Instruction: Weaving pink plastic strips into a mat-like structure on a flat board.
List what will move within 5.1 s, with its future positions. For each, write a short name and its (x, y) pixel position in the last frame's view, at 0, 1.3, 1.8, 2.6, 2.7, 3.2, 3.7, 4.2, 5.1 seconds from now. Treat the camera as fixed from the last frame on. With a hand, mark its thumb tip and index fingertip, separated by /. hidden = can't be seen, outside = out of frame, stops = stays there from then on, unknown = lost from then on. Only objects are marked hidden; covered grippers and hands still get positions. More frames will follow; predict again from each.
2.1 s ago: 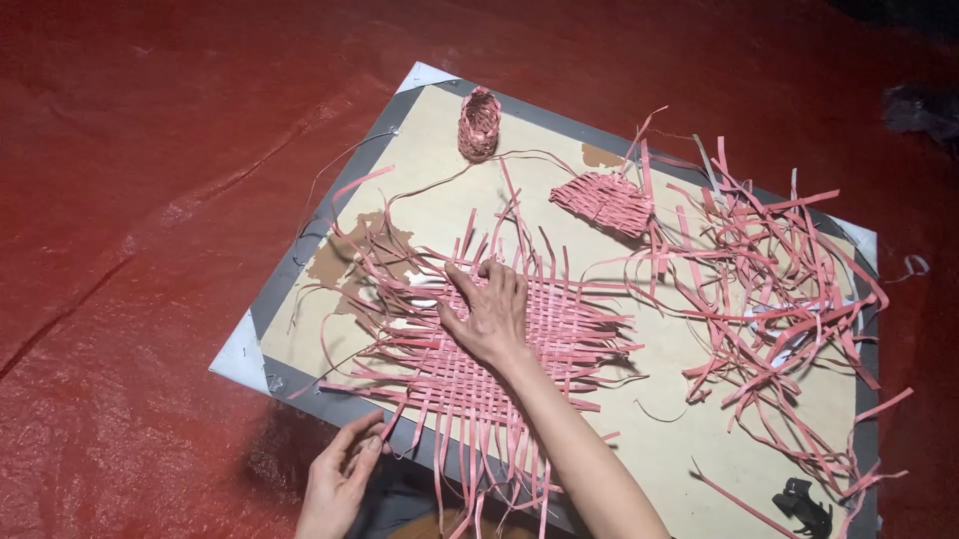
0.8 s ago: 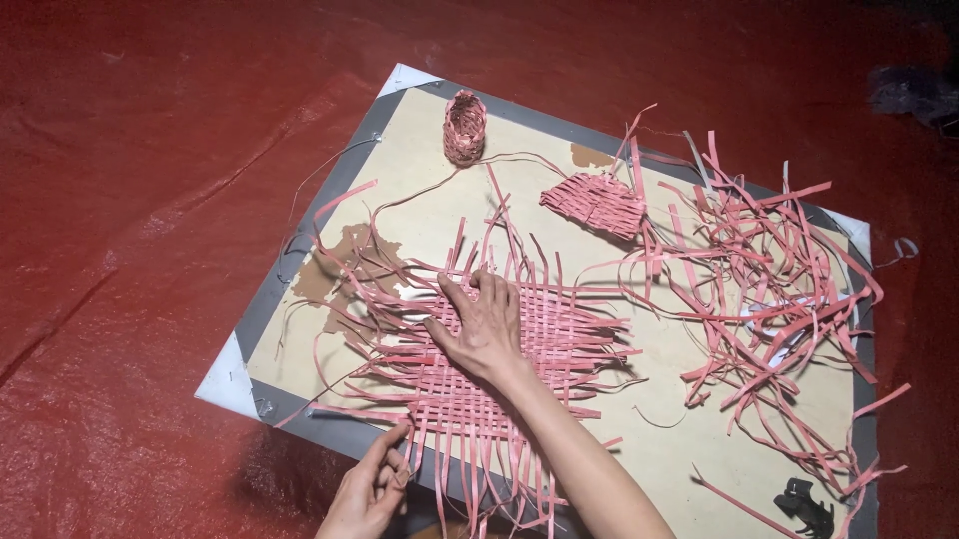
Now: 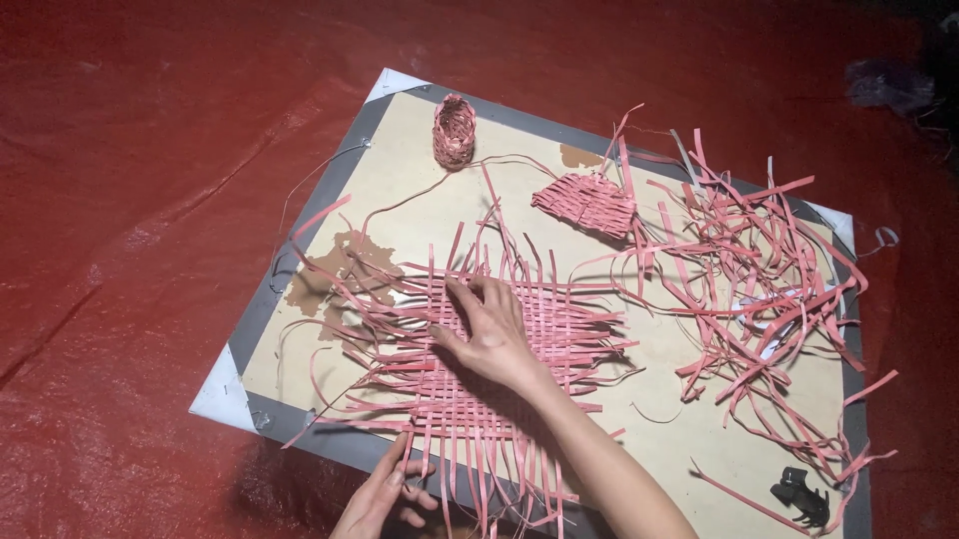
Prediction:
left hand: (398, 469)/(406, 432) (560, 343)/(573, 322) (528, 316)/(582, 313) (538, 320)/(570, 310) (538, 320)/(571, 310) (535, 320)/(577, 310) (537, 321)/(575, 309) (538, 319)/(573, 306) (531, 326)/(563, 308)
right hand: (433, 328)/(448, 278) (570, 430)/(584, 407) (540, 414)/(576, 384) (533, 413)/(565, 387) (533, 413)/(565, 386) (535, 408)/(580, 354) (534, 409)/(577, 348) (535, 407)/(572, 347) (538, 409)/(569, 381)

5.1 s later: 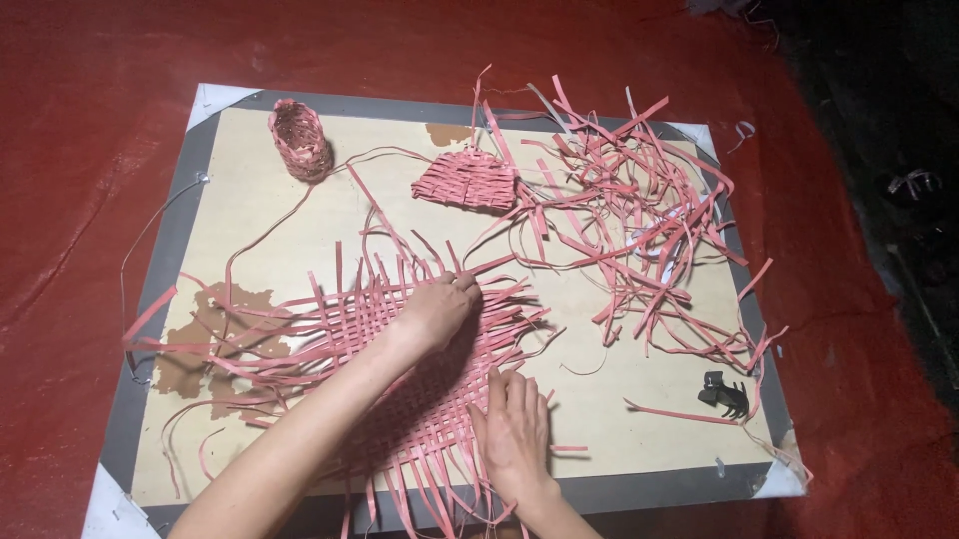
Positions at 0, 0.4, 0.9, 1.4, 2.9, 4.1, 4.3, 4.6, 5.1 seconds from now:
large pink woven mat with loose strip ends: (412, 371) (410, 368) (412, 369) (409, 368) (412, 372) (397, 391) (397, 391) (392, 382) (393, 373)
left hand: (445, 321)/(471, 293) (448, 313)/(472, 287) (447, 314)/(474, 289) (442, 325)/(470, 288) (436, 315)/(480, 286) (352, 355)/(357, 328) (351, 358)/(350, 327) (393, 348)/(352, 299) (394, 342)/(360, 299)
right hand: (471, 405)/(493, 367) (470, 403)/(485, 365) (463, 395)/(489, 346) (464, 396)/(486, 351) (485, 405)/(496, 369) (576, 388)/(577, 346) (445, 379)/(437, 355) (395, 342)/(401, 296) (398, 339)/(401, 293)

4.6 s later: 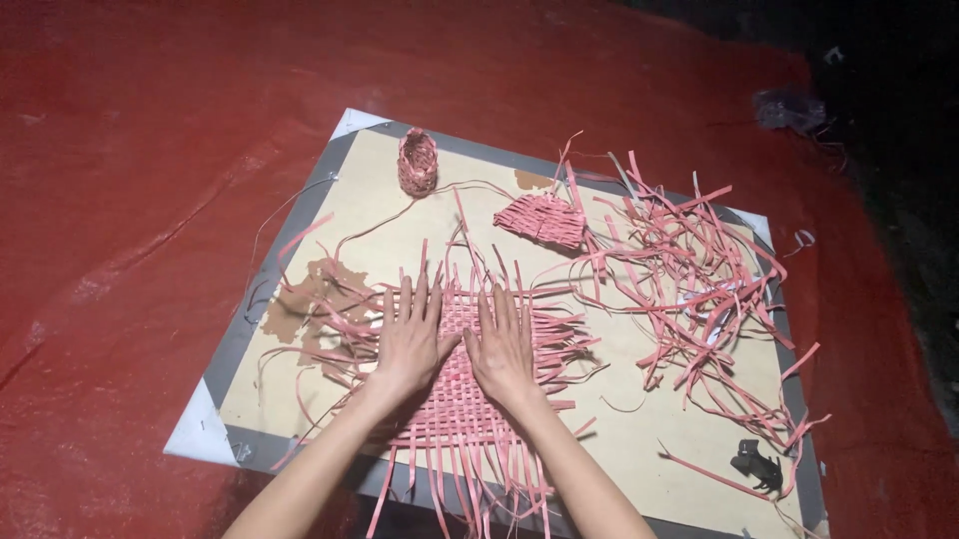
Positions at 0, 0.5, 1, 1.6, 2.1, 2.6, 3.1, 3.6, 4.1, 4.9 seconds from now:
left hand: (464, 338)/(439, 289) (464, 334)/(442, 293) (464, 332)/(440, 296) (464, 334)/(440, 296) (464, 333)/(442, 297) (463, 334)/(452, 295) (463, 335)/(455, 302) (463, 335)/(451, 307) (462, 334)/(449, 308) (465, 335)/(439, 305)

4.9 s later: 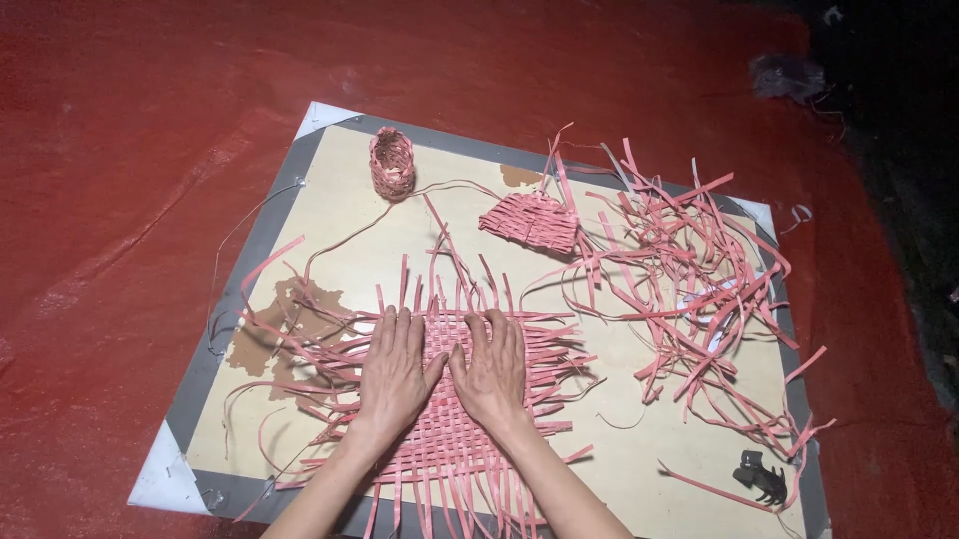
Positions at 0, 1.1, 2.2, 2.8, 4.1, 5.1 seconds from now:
left hand: (449, 357)/(420, 325) (449, 355)/(423, 320) (449, 356)/(421, 322) (414, 349)/(424, 314) (434, 350)/(409, 318) (435, 353)/(409, 320)
right hand: (460, 353)/(468, 324) (460, 350)/(463, 320) (549, 329)/(538, 303) (512, 347)/(495, 323) (464, 348)/(472, 323) (464, 349)/(468, 319)

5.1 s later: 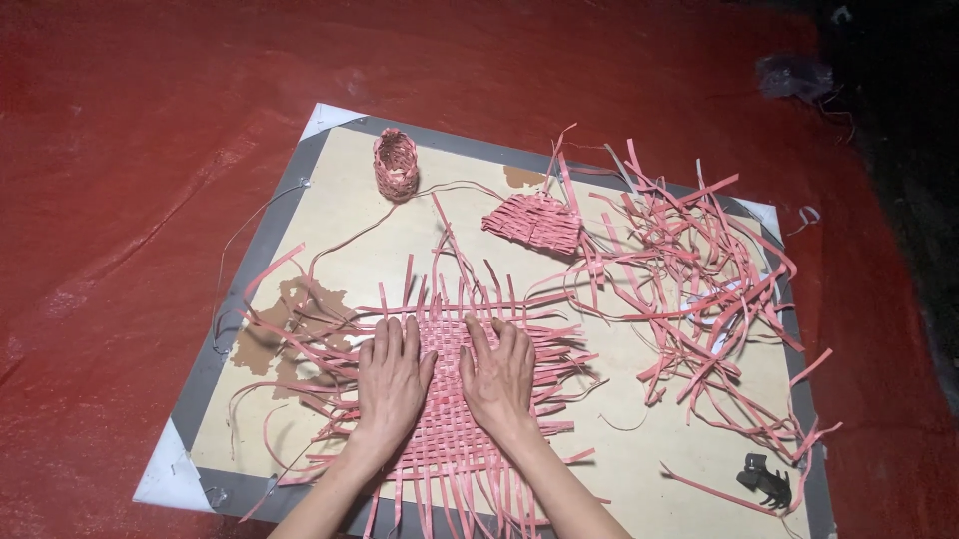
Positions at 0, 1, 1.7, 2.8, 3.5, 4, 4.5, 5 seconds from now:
left hand: (437, 354)/(412, 321) (436, 355)/(411, 311) (450, 353)/(409, 316) (448, 357)/(431, 315) (445, 353)/(441, 312) (446, 354)/(432, 314) (450, 356)/(427, 315) (447, 357)/(426, 321)

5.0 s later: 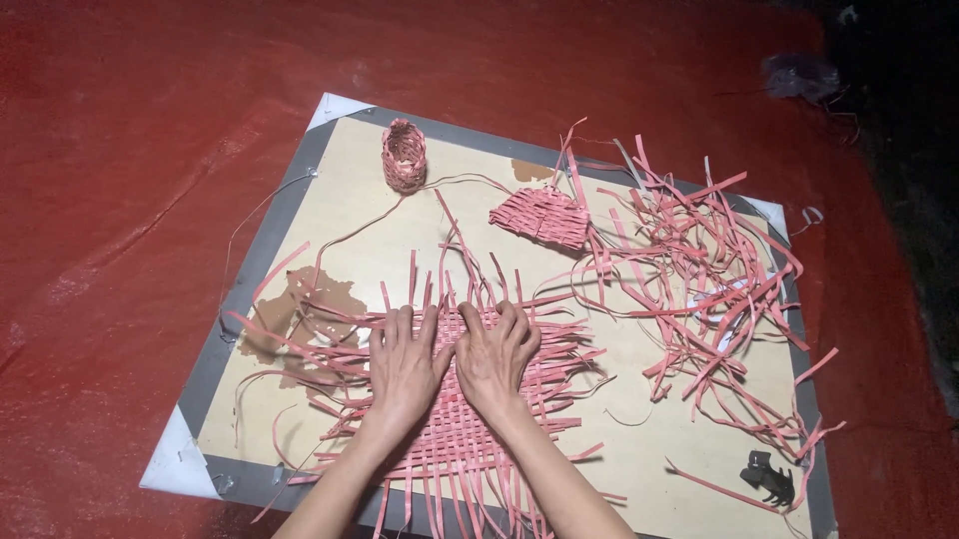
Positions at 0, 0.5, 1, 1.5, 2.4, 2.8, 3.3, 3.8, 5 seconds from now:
left hand: (453, 349)/(432, 313) (457, 350)/(433, 313) (459, 352)/(433, 313) (456, 349)/(434, 316) (463, 360)/(452, 317) (455, 353)/(453, 311) (449, 353)/(453, 316) (448, 355)/(450, 315) (448, 348)/(436, 314)
right hand: (472, 339)/(464, 311) (467, 340)/(462, 315) (466, 339)/(465, 311) (469, 338)/(465, 311) (473, 342)/(467, 317) (473, 343)/(465, 312) (470, 340)/(464, 314) (494, 341)/(478, 318) (470, 328)/(466, 314)

